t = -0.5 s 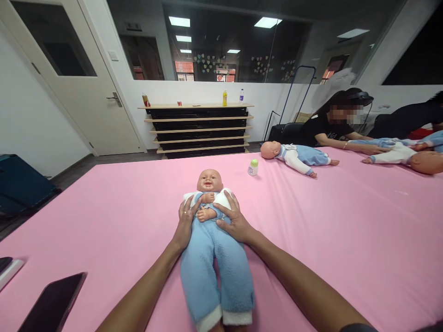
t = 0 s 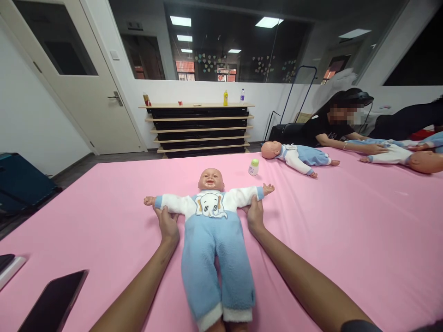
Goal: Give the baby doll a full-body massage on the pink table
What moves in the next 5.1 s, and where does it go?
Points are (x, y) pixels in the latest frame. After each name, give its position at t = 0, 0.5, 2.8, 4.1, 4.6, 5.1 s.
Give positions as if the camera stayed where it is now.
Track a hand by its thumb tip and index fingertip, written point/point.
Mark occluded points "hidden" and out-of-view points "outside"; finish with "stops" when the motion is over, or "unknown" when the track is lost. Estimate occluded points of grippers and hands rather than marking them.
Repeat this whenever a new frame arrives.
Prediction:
left hand: (169, 206)/(160, 195) (188, 210)/(188, 194) (185, 207)/(183, 193) (193, 209)/(197, 196) unknown

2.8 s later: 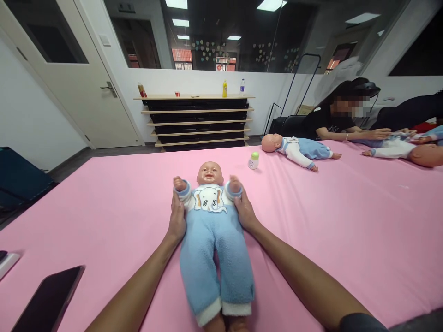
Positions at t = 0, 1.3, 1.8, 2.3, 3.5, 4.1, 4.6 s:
left hand: (183, 202)/(180, 188) (191, 204)/(195, 191) unknown
right hand: (236, 197)/(236, 184) (223, 208)/(219, 195) (241, 195)/(244, 183) (236, 197)/(239, 182) (236, 198)/(235, 184) (248, 192)/(250, 180) (229, 203)/(228, 187)

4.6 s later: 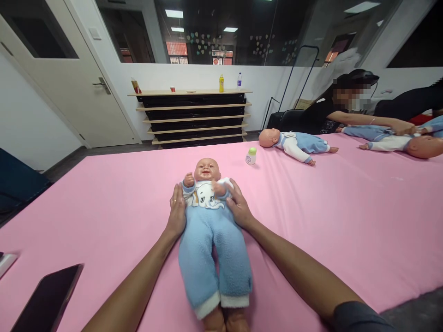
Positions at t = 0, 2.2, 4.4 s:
left hand: (182, 198)/(181, 184) (182, 199)/(176, 184) (181, 199)/(172, 185)
right hand: (226, 198)/(225, 183) (231, 194)/(229, 181) (234, 192)/(236, 178)

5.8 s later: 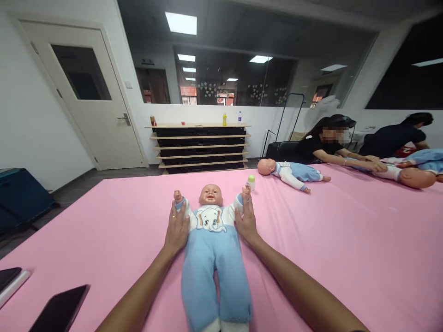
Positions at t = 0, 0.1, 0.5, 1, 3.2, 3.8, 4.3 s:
left hand: (188, 214)/(185, 200) (192, 209)/(190, 197) (198, 201)/(199, 198) (188, 200)/(186, 188) (192, 205)/(192, 202) (183, 192)/(182, 196) (177, 246)/(173, 247)
right hand: (239, 207)/(246, 191) (236, 202)/(240, 187) (227, 202)/(224, 196) (228, 199)/(228, 187) (229, 199)/(230, 200) (237, 193)/(239, 193) (248, 236)/(252, 235)

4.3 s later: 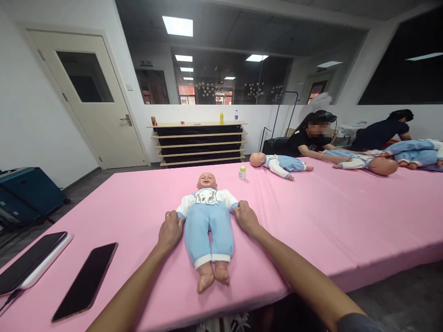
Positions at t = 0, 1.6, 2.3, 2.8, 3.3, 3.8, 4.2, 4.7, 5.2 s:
baby doll in blue and white elephant romper: (208, 219) (209, 232) (208, 218) (208, 219) (208, 220) (209, 221) (208, 227) (208, 220) (208, 218)
left hand: (181, 217)/(178, 218) (191, 190)/(188, 189) (181, 200)/(177, 203) (183, 223)/(179, 222) (181, 203)/(178, 204) (191, 180)/(189, 182) (194, 188)/(192, 187) (189, 179)/(185, 183) (180, 210)/(177, 213)

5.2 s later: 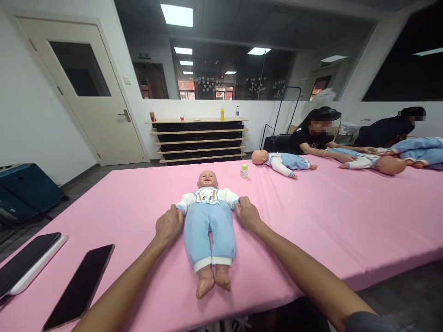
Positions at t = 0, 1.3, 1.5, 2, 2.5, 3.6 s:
left hand: (180, 210)/(177, 213) (191, 183)/(189, 185) (194, 185)/(191, 185) (189, 178)/(186, 181) (182, 203)/(178, 206) (184, 224)/(179, 224)
right hand: (238, 205)/(240, 204) (227, 181)/(228, 182) (223, 184)/(225, 184) (227, 177)/(229, 177) (231, 198)/(233, 196) (244, 216)/(243, 210)

